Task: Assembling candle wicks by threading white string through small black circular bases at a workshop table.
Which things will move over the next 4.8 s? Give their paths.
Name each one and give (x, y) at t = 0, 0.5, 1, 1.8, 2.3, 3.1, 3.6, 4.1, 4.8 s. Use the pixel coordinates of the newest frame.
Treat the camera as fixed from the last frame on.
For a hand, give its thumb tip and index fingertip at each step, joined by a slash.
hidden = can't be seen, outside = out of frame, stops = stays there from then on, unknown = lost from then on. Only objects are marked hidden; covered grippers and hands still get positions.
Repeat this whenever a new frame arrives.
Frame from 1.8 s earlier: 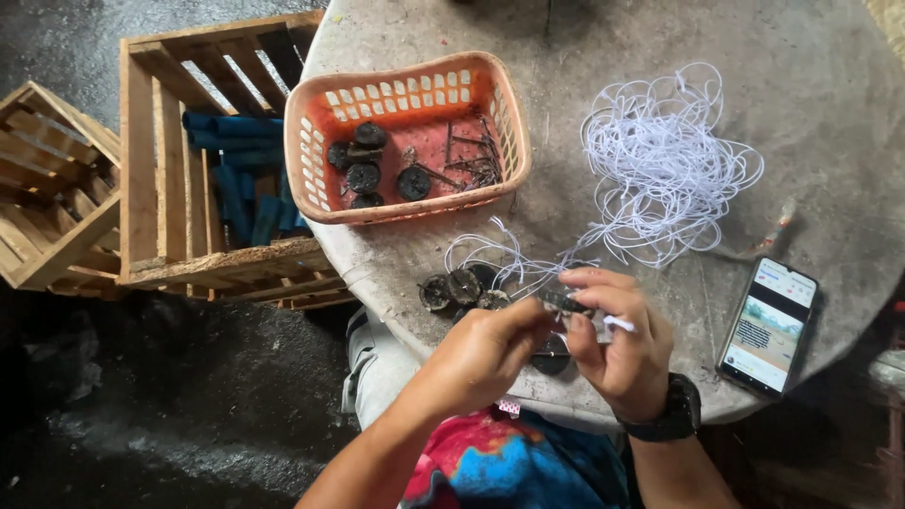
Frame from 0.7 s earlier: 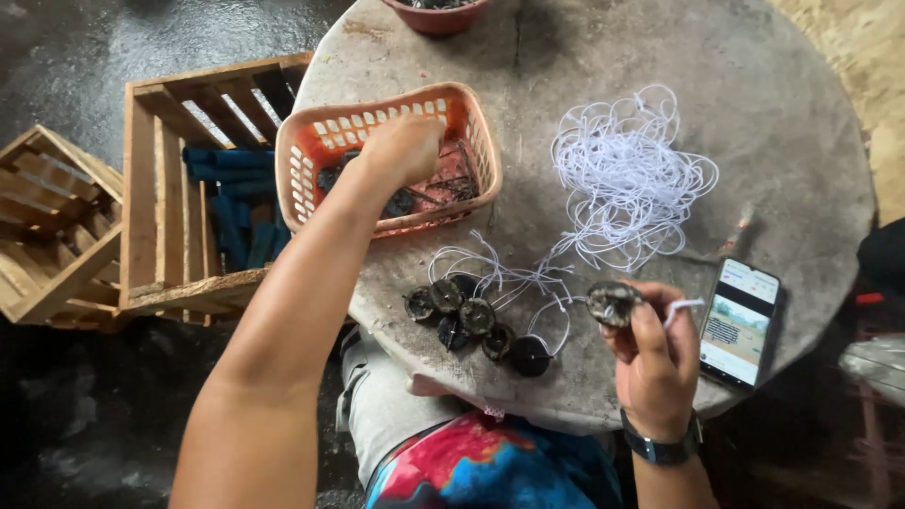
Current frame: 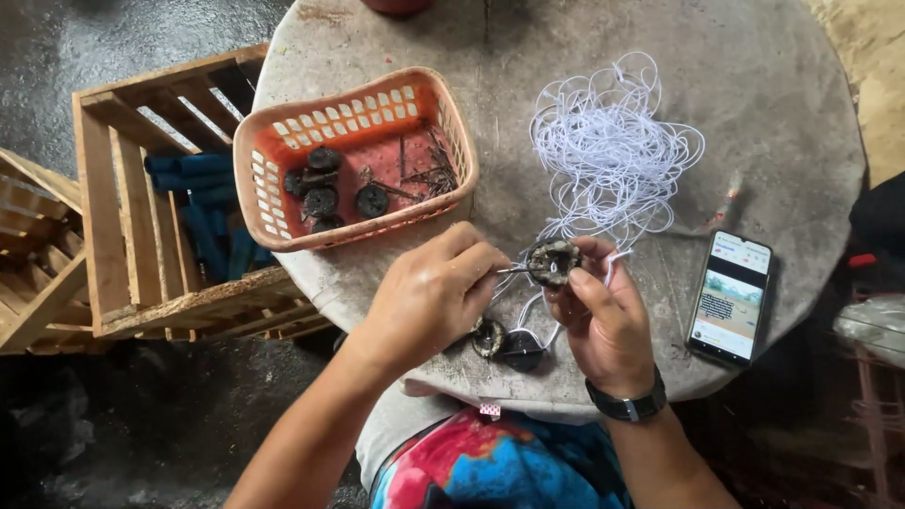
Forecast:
black round wick base: (553, 262) (542, 270) (540, 274) (442, 289) (448, 295) (448, 295) hidden hidden hidden
black round wick base: (371, 201) (371, 201) (371, 201) (371, 201) (373, 201) (512, 248) (547, 250) stops
white wick string: (615, 260) (602, 262) (603, 267) (520, 271) stops
left hand: (499, 276)/(501, 268) (514, 276)/(513, 261) (517, 282)/(522, 283) (433, 305)/(423, 296) (370, 208)/(353, 190) (484, 228)/(489, 216) (510, 253)/(503, 253) stops
right hand: (573, 274)/(576, 245) (560, 276)/(559, 249) (566, 275)/(563, 259) (581, 257)/(554, 249) (620, 306)/(616, 267) (529, 268)/(523, 247) (553, 269)/(533, 262) (555, 271)/(533, 263) (555, 260)/(543, 237)

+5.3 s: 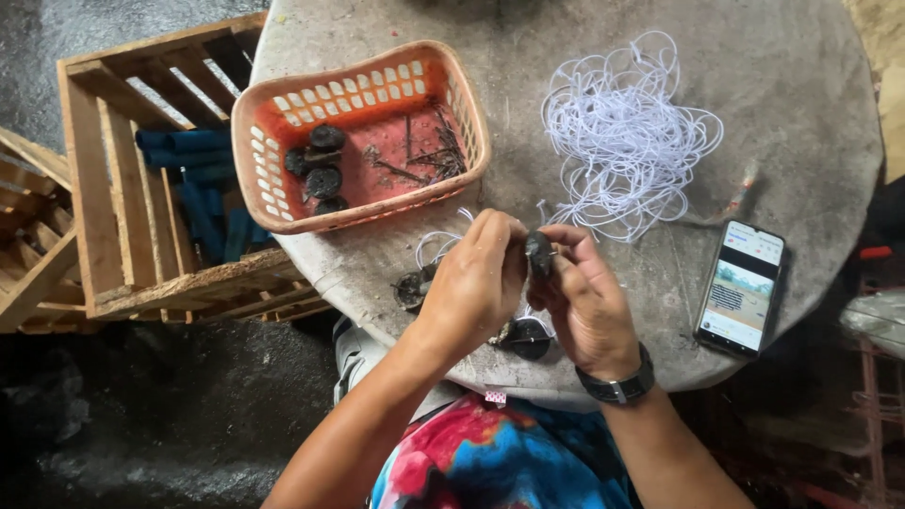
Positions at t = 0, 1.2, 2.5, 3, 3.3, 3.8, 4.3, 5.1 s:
black round wick base: (539, 256) (461, 284) (546, 247) (552, 176) (513, 178) (567, 120) (577, 223) (526, 276)
white wick string: hidden (565, 217) (692, 135) (615, 177) (677, 183) (801, 163) (626, 238) (584, 248)
left hand: (521, 247)/(523, 238) (434, 284)/(442, 266) (529, 262)/(527, 237) (592, 188)/(567, 148) (559, 197)/(537, 164) (579, 152)/(558, 104) (562, 240)/(555, 231) (523, 288)/(521, 319)
right hand: (555, 261)/(544, 235) (571, 219)/(575, 213) (723, 122)/(711, 110) (635, 161)/(618, 153) (727, 151)/(680, 151) (795, 166)/(794, 141) (670, 169)/(645, 177) (693, 165)/(688, 165)

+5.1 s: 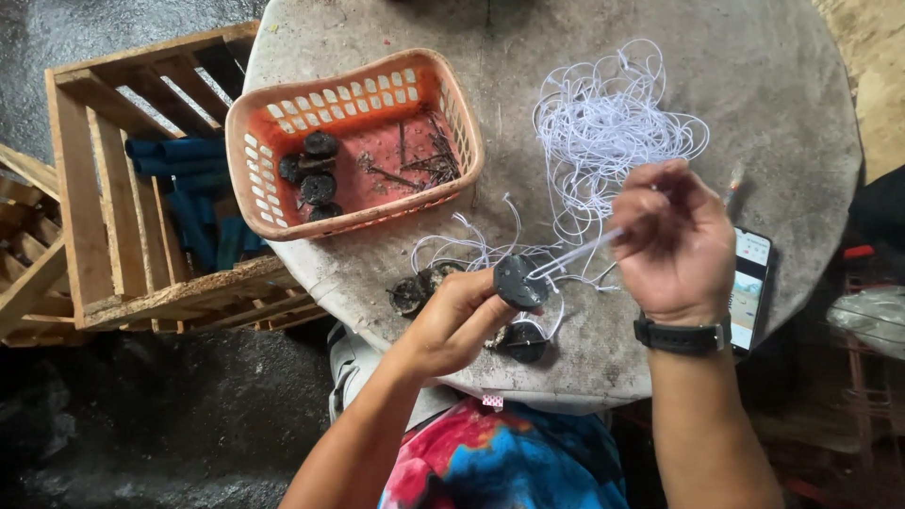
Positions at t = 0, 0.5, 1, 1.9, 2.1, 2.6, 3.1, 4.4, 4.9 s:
black round wick base: (520, 283) (528, 271) (551, 264) (664, 288) (701, 297) (698, 300) (663, 306) (560, 216) (565, 228)
white wick string: (577, 254) (583, 287) (593, 300) (653, 311) (686, 320) (686, 325) (651, 330) (562, 239) (560, 240)
left hand: (518, 295)/(516, 326) (526, 284)/(540, 292) (519, 299)/(517, 306) (422, 164)/(450, 159) (386, 145)/(385, 159) (367, 121)/(377, 133) (405, 135)/(415, 148) (537, 246)/(535, 235) (547, 244)/(531, 225)
right hand: (682, 173)/(677, 173) (528, 315)/(543, 270) (552, 268)/(564, 264) (680, 302)/(702, 290) (714, 312)/(737, 301) (714, 317)/(734, 304) (677, 323)/(694, 309) (578, 231)/(576, 217) (581, 232)/(575, 215)

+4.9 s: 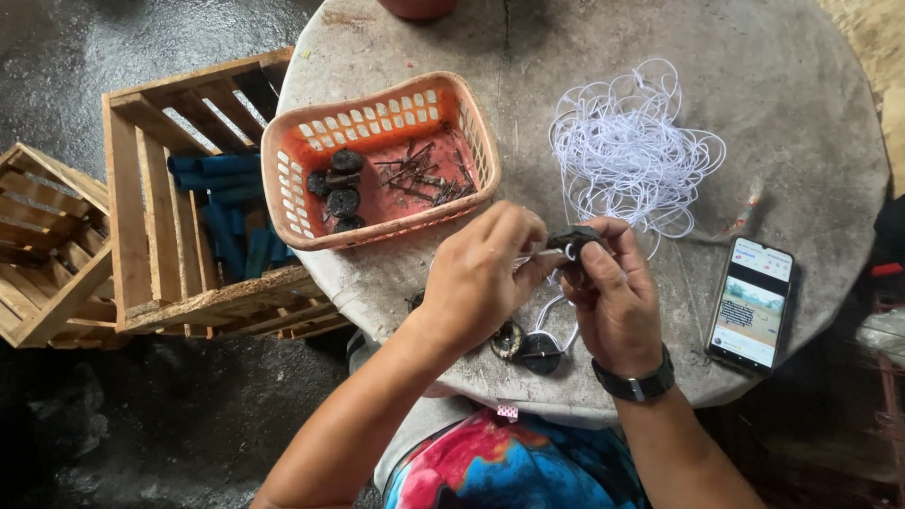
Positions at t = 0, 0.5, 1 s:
black round wick base: (575, 242) (565, 277) (502, 333)
white wick string: (570, 253) (612, 264) (548, 301)
small metal nail: (544, 253) (562, 277) hidden
left hand: (557, 256)/(541, 238) (540, 273)/(542, 291) (498, 329)/(474, 321)
right hand: (591, 245)/(585, 229) (649, 226)/(602, 211) (619, 229)/(593, 220)

